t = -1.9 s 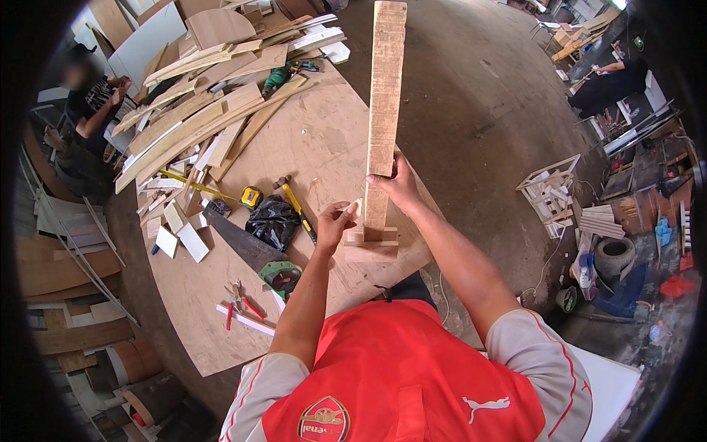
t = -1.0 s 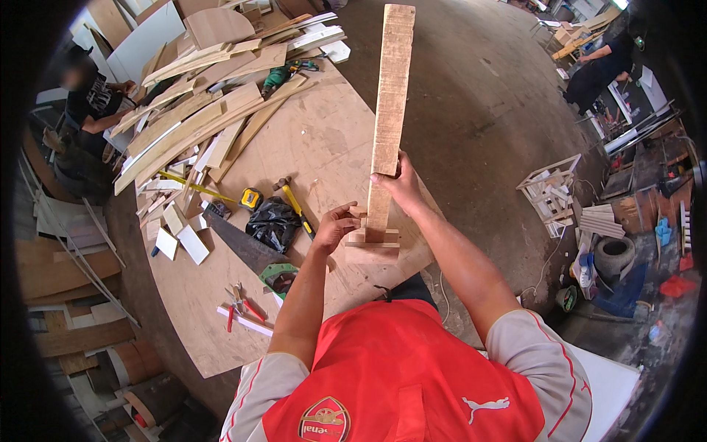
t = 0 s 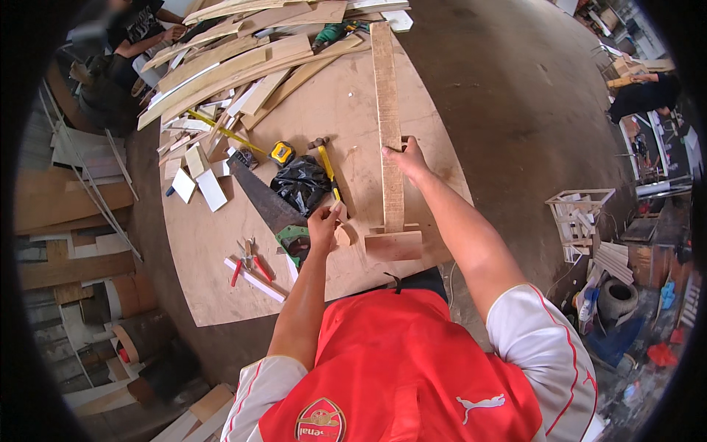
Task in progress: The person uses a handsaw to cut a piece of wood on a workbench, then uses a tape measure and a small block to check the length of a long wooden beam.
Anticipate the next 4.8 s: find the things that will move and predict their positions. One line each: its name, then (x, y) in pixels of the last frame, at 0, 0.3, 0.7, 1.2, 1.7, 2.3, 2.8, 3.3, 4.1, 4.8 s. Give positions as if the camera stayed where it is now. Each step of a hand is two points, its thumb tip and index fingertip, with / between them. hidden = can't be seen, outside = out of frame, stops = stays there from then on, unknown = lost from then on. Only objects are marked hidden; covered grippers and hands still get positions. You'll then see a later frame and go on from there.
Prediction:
long wooden beam with base block: (390, 144) (382, 152) (375, 156) (375, 156) (374, 153) (367, 147) (376, 137) (370, 115) (360, 104) (360, 103)
small white-faced wood wedge: (339, 210) (338, 222) (325, 221) stops
small white-faced wood wedge: (346, 234) (346, 234) (346, 234) (375, 209) (403, 183) (412, 187) (402, 196) (409, 181) (402, 185) (408, 179)
left hand: (340, 207)/(338, 210) (337, 221)/(334, 222) (326, 225)/(318, 223) (328, 223)/(318, 219) (382, 203)/(370, 200) (375, 195)/(377, 209) (375, 190)/(376, 200) (370, 175)/(373, 185) (367, 168)/(371, 177) (365, 170)/(370, 179)
right hand: (384, 149)/(395, 143) (377, 154)/(385, 152) (369, 166)/(377, 156) (346, 240)/(340, 236) (403, 183)/(402, 176) (408, 183)/(407, 185) (400, 195)/(397, 195) (407, 180)/(405, 179) (404, 183)/(404, 188) (411, 175)/(409, 168)

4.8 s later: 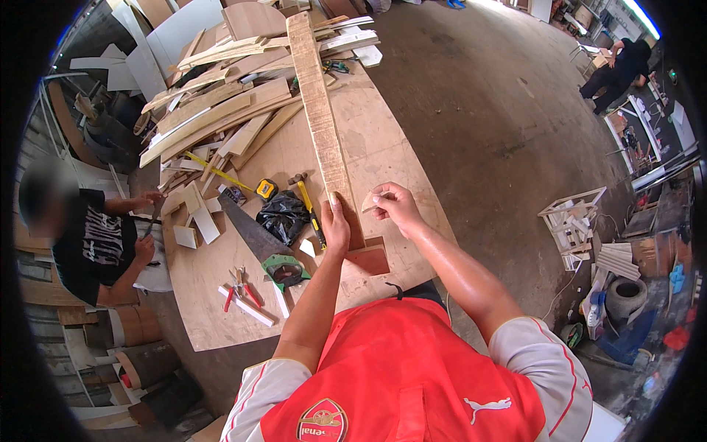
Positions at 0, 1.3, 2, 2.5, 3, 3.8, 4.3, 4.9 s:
long wooden beam with base block: (325, 138) (326, 138) (322, 139) (316, 138) (315, 138) (351, 187) stops
small white-faced wood wedge: (369, 202) (369, 197) (366, 199) (361, 202) (360, 203) (369, 211) (347, 223) (276, 290)
left hand: (333, 199)/(340, 207) (332, 196)/(340, 205) (331, 194)/(340, 201) (328, 193)/(337, 198) (328, 193)/(335, 203) (344, 215)/(344, 226) (334, 225)/(344, 221) (276, 289)/(283, 290)
right hand: (375, 200)/(373, 193) (374, 204)/(371, 191) (368, 205)/(367, 194) (361, 205)/(362, 198) (360, 206)/(360, 199) (376, 208)/(369, 207) (354, 222)/(350, 222) (298, 285)/(291, 276)

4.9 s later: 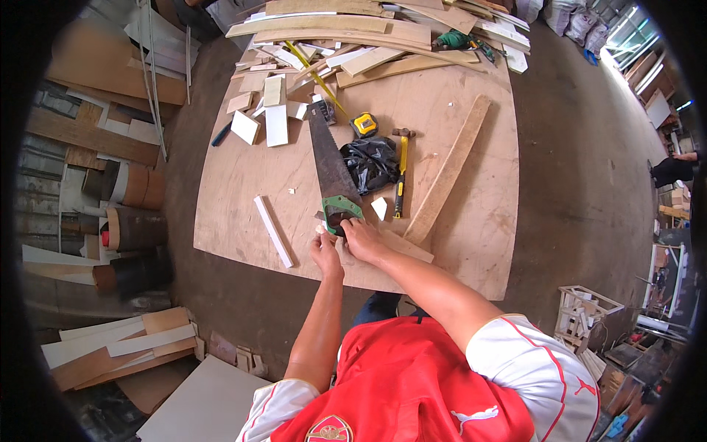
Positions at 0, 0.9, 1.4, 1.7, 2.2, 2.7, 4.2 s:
small white-faced wood wedge: (321, 230) (444, 198) (501, 220) (505, 219) (502, 218) (503, 209) (491, 194)
green-handled handsaw: (334, 177) (486, 162) (549, 233) (542, 227) (533, 221) (536, 222) (543, 218)
left hand: (322, 229)/(327, 233) (440, 197)/(441, 193) (503, 219)/(500, 215) (506, 218)/(501, 215) (503, 215)/(498, 216) (502, 206)/(498, 200) (490, 193)/(488, 183)
right hand: (348, 237)/(345, 224) (470, 219)/(476, 213) (521, 255)/(527, 256) (521, 259)/(527, 256) (516, 258)/(524, 250) (520, 261)/(527, 253) (525, 280)/(536, 270)

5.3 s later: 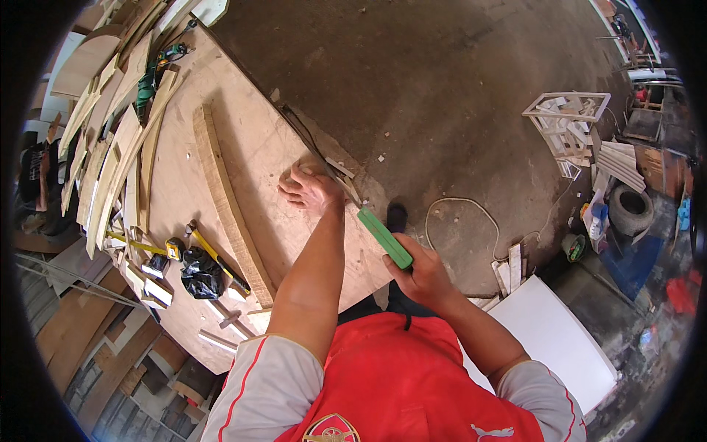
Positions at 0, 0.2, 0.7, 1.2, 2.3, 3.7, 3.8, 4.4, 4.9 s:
small white-faced wood wedge: (310, 168) (309, 168) (308, 168) (309, 170) (308, 170) (308, 173) (308, 173) (306, 168) (308, 209)
green-handled handsaw: (342, 186) (343, 187) (333, 175) (332, 177) (335, 172) (323, 165) (323, 165) (349, 158) (345, 153)
left hand: (306, 172)/(293, 166) (307, 173)/(294, 167) (307, 173)/(294, 168) (307, 176)/(292, 169) (306, 174)/(290, 169) (307, 176)/(292, 171) (309, 176)/(293, 170) (309, 169)/(292, 167) (317, 175)/(307, 171)
right hand: (387, 264)/(392, 240) (389, 265)/(393, 240) (389, 266)/(393, 242) (391, 273)/(394, 248) (385, 267)/(390, 241) (366, 243)/(369, 219) (371, 241)/(375, 218) (363, 215)/(370, 200) (348, 197)/(357, 188)

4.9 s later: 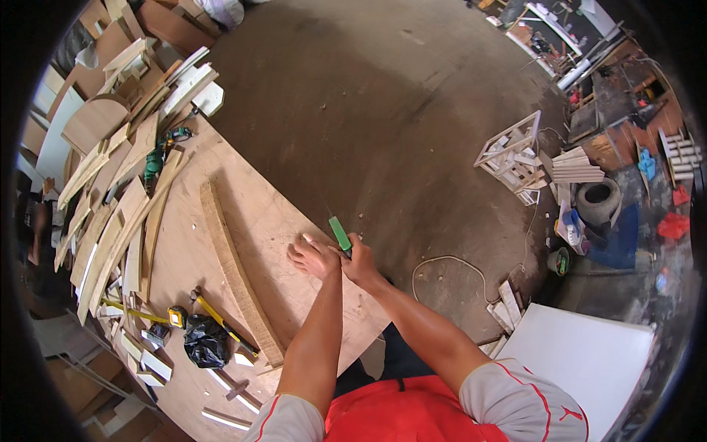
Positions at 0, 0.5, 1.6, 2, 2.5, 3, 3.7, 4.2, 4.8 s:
small white-faced wood wedge: (308, 261) (322, 300) (210, 412) (206, 402) (172, 389) (187, 390) (213, 391) (268, 433) outside
green-handled handsaw: (331, 215) (326, 260) (204, 393) (199, 380) stops
small brown sanding strip: (237, 390) (237, 390) (237, 390) (237, 390) (237, 390) (237, 390) (226, 393) outside outside
left hand: (311, 236)/(302, 235) (316, 301)/(334, 307) (214, 406)/(219, 408) (201, 401)/(207, 400) (174, 390)/(170, 386) (146, 360)/(145, 358) (200, 385)/(214, 385) (263, 431)/(279, 434) outside
right hand: (340, 250)/(346, 241) (334, 322)/(344, 311) (236, 421)/(231, 417) (223, 414)/(218, 409) (202, 405)/(193, 396) (189, 382)/(180, 368) (233, 398)/(232, 387) outside outside

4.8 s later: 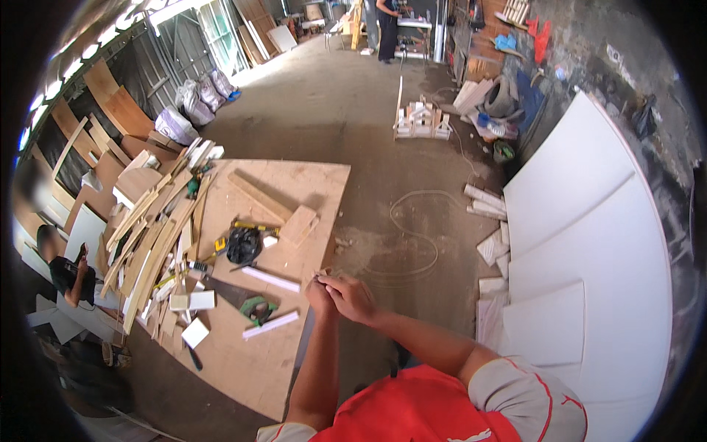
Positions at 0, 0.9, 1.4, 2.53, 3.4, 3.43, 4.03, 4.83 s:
small white-faced wood wedge: (320, 275) (260, 350) (260, 359) (242, 368) (255, 377) (255, 376) (245, 373) (246, 376)
small brown sanding strip: (324, 281) (259, 356) (258, 369) (240, 374) (235, 379) (235, 378) (242, 387) (245, 389)
left hand: (318, 274)/(329, 274) (252, 350)/(265, 344) (254, 358)/(266, 353) (237, 365)/(248, 357) (238, 369)/(245, 369) (239, 369)/(246, 368) (241, 371)/(245, 366) (242, 374)/(246, 372)
right hand: (330, 286)/(325, 276) (265, 365)/(257, 357) (264, 376)/(255, 368) (253, 380)/(240, 373) (252, 389)/(237, 384) stops

